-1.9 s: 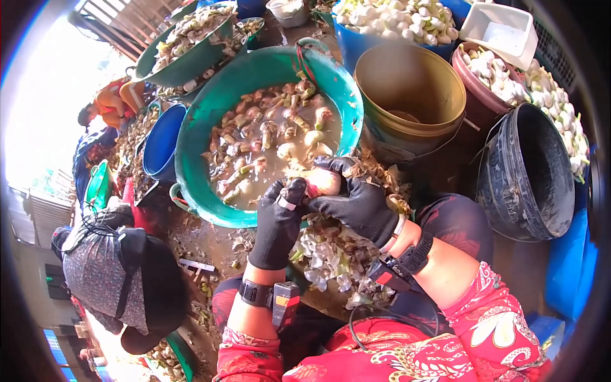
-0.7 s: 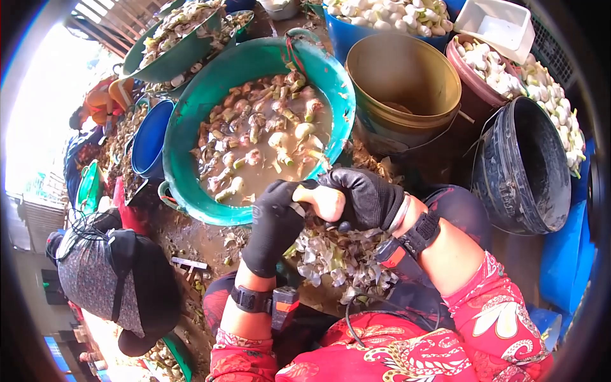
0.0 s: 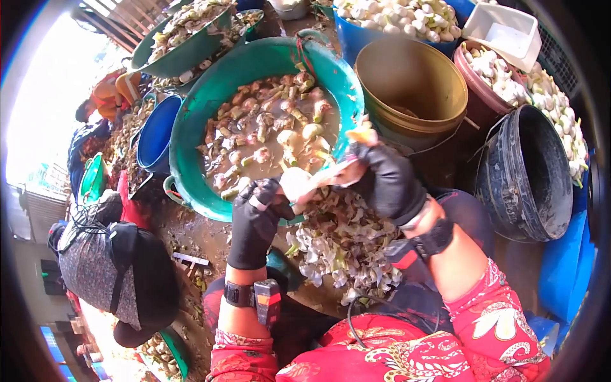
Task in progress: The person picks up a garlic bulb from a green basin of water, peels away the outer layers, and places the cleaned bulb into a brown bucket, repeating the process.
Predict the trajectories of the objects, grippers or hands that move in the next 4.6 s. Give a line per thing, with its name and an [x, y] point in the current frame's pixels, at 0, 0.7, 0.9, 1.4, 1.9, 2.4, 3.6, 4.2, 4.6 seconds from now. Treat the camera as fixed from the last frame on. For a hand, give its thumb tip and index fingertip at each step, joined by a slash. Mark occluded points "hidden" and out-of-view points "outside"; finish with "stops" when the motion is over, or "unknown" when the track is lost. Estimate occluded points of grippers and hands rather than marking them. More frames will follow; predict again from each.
garlic bulb: [296, 183] [323, 188] [354, 156] [415, 99] hidden hidden hidden hidden hidden
garlic bulb: hidden hidden hidden hidden [312, 189] [316, 186] [323, 202] [291, 183] [412, 87]
left hand: [275, 188]/[284, 192] [297, 188]/[306, 184] [299, 186]/[303, 175] [252, 166]/[246, 156] [279, 184]/[290, 174] [304, 190]/[301, 179] [305, 198]/[307, 193] [266, 182]/[283, 183] [231, 182]/[232, 171]
right hand: [364, 150]/[344, 147] [354, 169]/[341, 152] [372, 149]/[357, 144] [359, 142]/[353, 149] [310, 204]/[303, 171] [310, 207]/[313, 162] [325, 179]/[314, 191] [322, 225]/[317, 213] [410, 103]/[386, 105]

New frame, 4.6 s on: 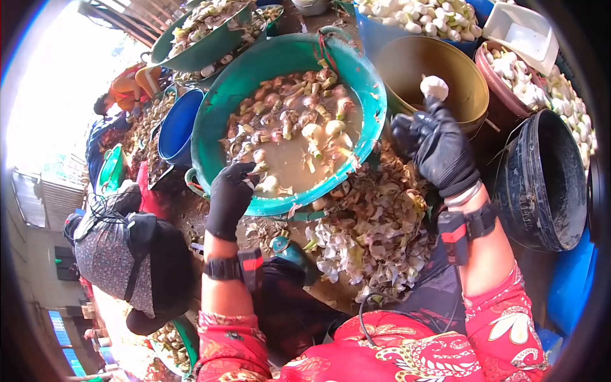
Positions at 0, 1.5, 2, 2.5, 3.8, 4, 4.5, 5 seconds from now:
garlic bulb: [268, 183] [335, 179] [339, 190] [339, 197] [330, 185] [336, 189] [315, 183] [436, 89]
garlic bulb: hidden [247, 175] [247, 175] [247, 175] [247, 175] [247, 175] [247, 175] [272, 179]
left hand: [254, 176]/[255, 166] [309, 179]/[316, 175] [314, 187]/[319, 175] [315, 184]/[318, 172] [314, 189]/[313, 171] [323, 194]/[325, 179] [289, 180]/[298, 172] [265, 183]/[264, 164]
right hand: [432, 105]/[408, 106] [337, 176]/[330, 168] [345, 173]/[332, 181] [343, 177]/[337, 203] [340, 195]/[337, 176] [344, 196]/[344, 187] [339, 216]/[326, 195] [397, 125]/[382, 126]

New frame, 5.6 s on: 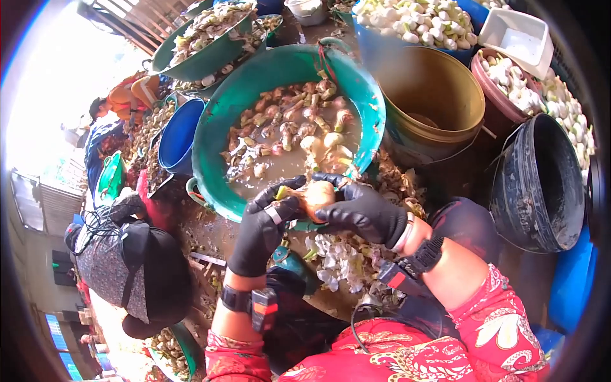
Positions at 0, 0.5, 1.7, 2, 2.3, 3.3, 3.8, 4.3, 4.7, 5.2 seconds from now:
garlic bulb: [318, 196] [331, 197] [343, 201] [339, 217] [322, 212] [444, 93] hidden hidden hidden hidden
garlic bulb: [310, 144] [310, 144] [310, 144] [310, 144] [310, 144] [316, 141] [326, 139] [375, 182] [382, 235] [408, 252]
left hand: [292, 202]/[298, 188] [311, 196]/[315, 186] [297, 200]/[306, 185] [319, 213]/[321, 200] [304, 207]/[306, 193] [323, 147]/[309, 153] [305, 159]/[311, 153] [330, 237]/[328, 219] [354, 241]/[356, 234] [357, 247]/[367, 226]
right hand: [320, 214]/[311, 184] [327, 216]/[331, 178] [351, 195]/[330, 193] [335, 200]/[322, 194] [341, 204]/[329, 196] [420, 124]/[403, 128] [377, 161]/[371, 139] [374, 196]/[369, 167] [376, 252]/[368, 211] [419, 252]/[407, 254]

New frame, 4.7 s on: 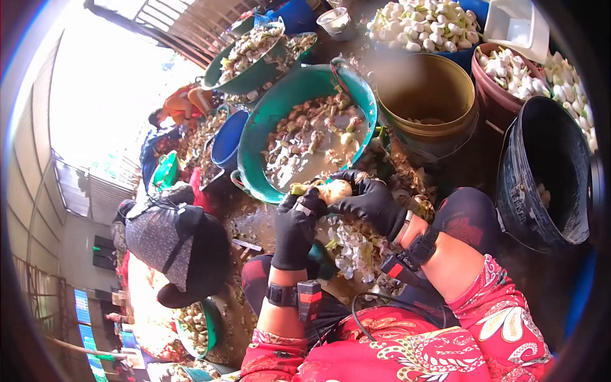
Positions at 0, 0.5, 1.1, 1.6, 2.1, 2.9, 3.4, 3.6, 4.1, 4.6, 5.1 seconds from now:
garlic bulb: [335, 192] [349, 202] [330, 196] [331, 194] [318, 191] [338, 193] [322, 177] [376, 93] hidden hidden hidden
garlic bulb: [345, 140] [345, 140] [345, 140] [345, 140] [345, 140] [345, 140] [345, 140] [345, 140] [341, 145] [333, 152] [343, 175]
left hand: [313, 193]/[320, 192] [317, 199]/[325, 186] [312, 202]/[319, 191] [318, 207]/[319, 198] [305, 201]/[311, 193] [316, 202]/[322, 189] [321, 184]/[317, 169] [314, 124]/[323, 116] [336, 142]/[342, 129] [315, 164]/[317, 156] [334, 187]/[335, 172]
right hand: [332, 205]/[332, 179] [350, 199]/[340, 199] [326, 201]/[323, 200] [328, 210]/[331, 196] [340, 202]/[333, 198] [347, 198]/[348, 190] [365, 228]/[365, 225] [354, 221]/[354, 209] [360, 188]/[362, 174] [344, 183]/[345, 153] [334, 197]/[345, 157]

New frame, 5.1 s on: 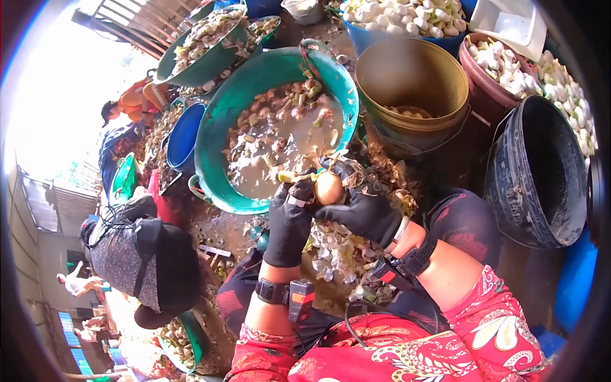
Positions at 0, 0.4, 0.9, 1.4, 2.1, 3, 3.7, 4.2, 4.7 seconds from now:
garlic bulb: [328, 187] [332, 187] [336, 192] [338, 196] [303, 201] [323, 216] [325, 209] [293, 193] [304, 196]
left hand: [315, 200]/[316, 183] [309, 206]/[313, 195] [316, 206]/[321, 194] [302, 211]/[305, 211] [280, 205]/[289, 200] [308, 219]/[305, 199] [304, 213]/[305, 196] [283, 204]/[288, 197] [302, 214]/[294, 205]
right hand: [318, 216]/[329, 163] [326, 190]/[323, 172] [340, 180]/[327, 173] [342, 166]/[318, 184] [331, 206]/[324, 208] [339, 219]/[341, 214] [331, 207]/[323, 189] [345, 201]/[344, 198] [324, 207]/[325, 191]

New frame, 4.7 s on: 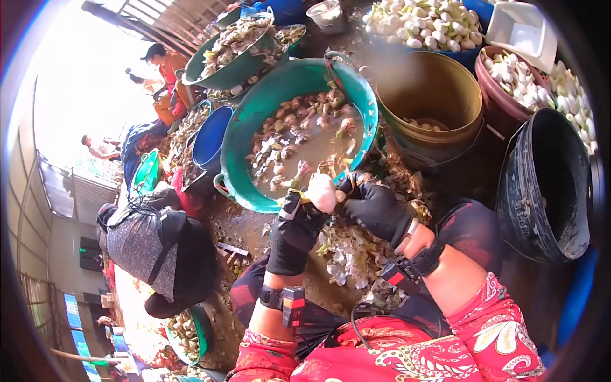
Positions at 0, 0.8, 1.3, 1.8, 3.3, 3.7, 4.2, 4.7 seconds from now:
garlic bulb: hidden [299, 166] [315, 172] [339, 195] [344, 205] [344, 219] [345, 213] [293, 195]
left hand: [317, 209]/[311, 201] [301, 173]/[296, 161] [306, 179]/[310, 167] [321, 206]/[327, 192] [318, 210]/[323, 198] [324, 208]/[324, 191] [324, 216]/[332, 203] [296, 208]/[288, 201]
right hand: [338, 203]/[339, 188] [359, 204]/[363, 197] [343, 203]/[336, 175] [333, 221]/[335, 177] [353, 184]/[335, 196] [349, 195]/[332, 205] [344, 198]/[338, 202] [360, 194]/[368, 197]

